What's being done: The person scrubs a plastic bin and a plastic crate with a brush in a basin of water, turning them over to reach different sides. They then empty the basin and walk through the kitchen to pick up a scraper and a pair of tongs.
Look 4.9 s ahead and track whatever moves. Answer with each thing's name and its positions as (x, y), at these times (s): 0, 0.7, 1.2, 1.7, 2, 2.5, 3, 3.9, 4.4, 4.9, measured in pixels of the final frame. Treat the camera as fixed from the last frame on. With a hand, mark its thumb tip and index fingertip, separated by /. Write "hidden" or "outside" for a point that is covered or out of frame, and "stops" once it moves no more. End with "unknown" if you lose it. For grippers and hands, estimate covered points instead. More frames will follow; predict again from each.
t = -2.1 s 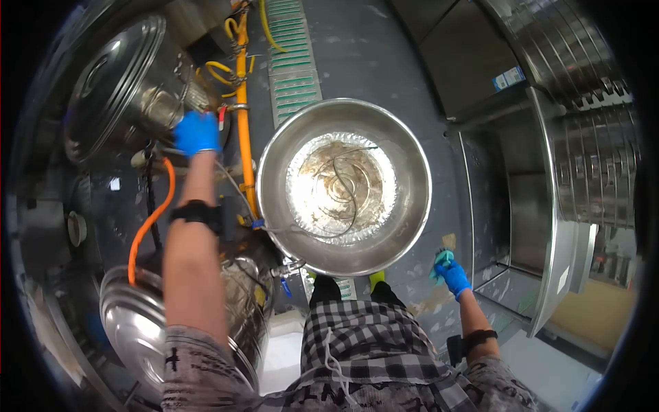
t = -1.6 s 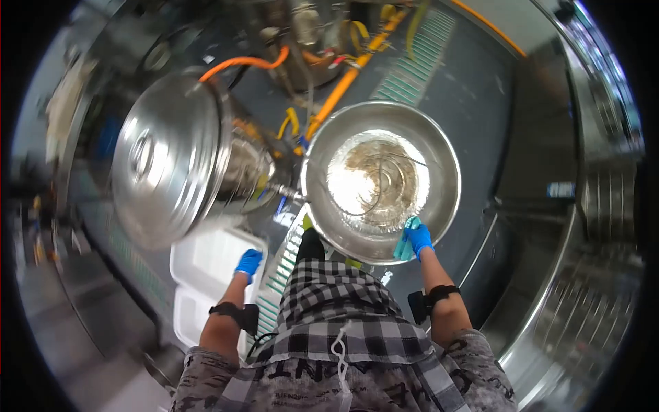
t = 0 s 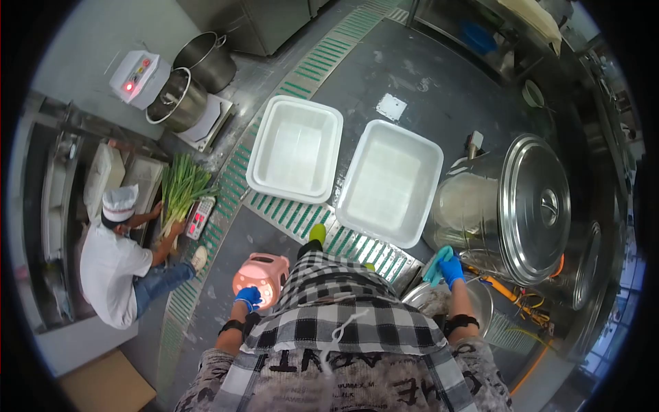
teal cleaning cloth: (437, 266) (405, 249) hidden hidden hidden hidden hidden hidden hidden hidden
pink plastic stool: (261, 280) (247, 267) (230, 272) hidden hidden hidden hidden hidden hidden hidden
left hand: (258, 291)/(258, 293) (239, 279)/(239, 281) (222, 296)/(226, 298) (173, 255)/(176, 256) (150, 191)/(152, 194) (167, 117)/(168, 121) (195, 49)/(195, 52) outside (271, 9)/(270, 10) outside
right hand: (439, 263)/(441, 262) (392, 227)/(392, 224) (359, 204)/(360, 204) (289, 187)/(293, 189) (262, 184)/(267, 186) (259, 137)/(262, 143) (283, 84)/(287, 90) (336, 61)/(334, 65) (395, 7)/(393, 10) outside

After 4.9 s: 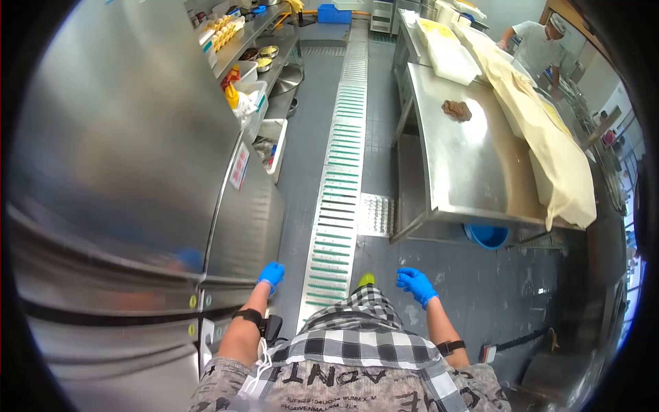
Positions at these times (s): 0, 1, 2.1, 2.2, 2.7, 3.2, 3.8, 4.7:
orange floor squeegee with red handle: hidden hidden hidden hidden (241, 46) (241, 46) (241, 46) (262, 30)
left hand: (280, 271)/(281, 273) (291, 105)/(291, 108) (307, 46)/(307, 48) (315, 26)/(315, 27) (308, 32)/(307, 34) (296, 25)/(297, 26) (240, 23)/(242, 26) (266, 1)/(264, 1)
right hand: (401, 275)/(399, 272) (390, 105)/(389, 109) (378, 39)/(378, 40) (378, 40)/(378, 41) (357, 17)/(357, 19) (341, 14)/(341, 15) (301, 5)/(301, 6) (267, 11)/(270, 12)

